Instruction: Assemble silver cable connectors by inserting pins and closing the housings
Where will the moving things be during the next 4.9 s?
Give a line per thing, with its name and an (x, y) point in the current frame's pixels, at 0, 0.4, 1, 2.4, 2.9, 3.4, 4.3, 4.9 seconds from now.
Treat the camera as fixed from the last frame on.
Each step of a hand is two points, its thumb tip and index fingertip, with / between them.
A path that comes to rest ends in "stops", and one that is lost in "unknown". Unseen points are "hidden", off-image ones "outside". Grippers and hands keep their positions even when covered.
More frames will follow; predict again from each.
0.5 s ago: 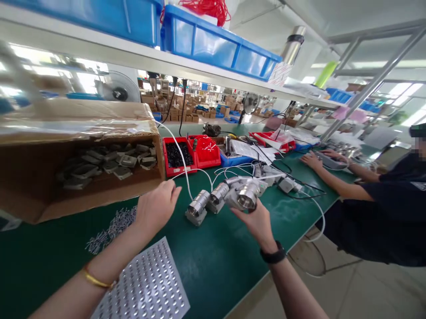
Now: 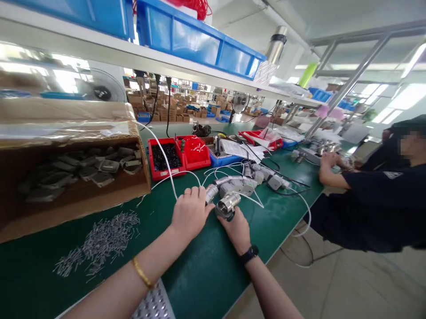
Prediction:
silver connector with grey housing and white cable: (227, 205) (229, 205) (219, 192) hidden hidden (185, 201) stops
silver connector with grey housing and white cable: (184, 210) (184, 207) (187, 207) (174, 210) stops
metal tweezers: hidden hidden hidden hidden hidden hidden (127, 298) (107, 311)
left hand: (208, 205)/(201, 194) (208, 200)/(201, 195) (201, 210)/(194, 204) unknown
right hand: (221, 216)/(229, 211) (222, 218)/(228, 212) (213, 205)/(219, 200) unknown

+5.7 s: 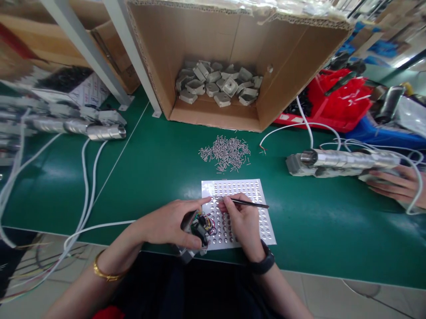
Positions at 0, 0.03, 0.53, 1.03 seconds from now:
silver connector with grey housing and white cable: (194, 234) (194, 234) (192, 229) (195, 194)
left hand: (201, 247)/(214, 200) (201, 247)/(214, 200) (197, 253)/(204, 220) (210, 214)/(195, 181)
right hand: (224, 196)/(224, 202) (224, 196)/(224, 203) (224, 197)/(229, 200) (239, 196)/(240, 198)

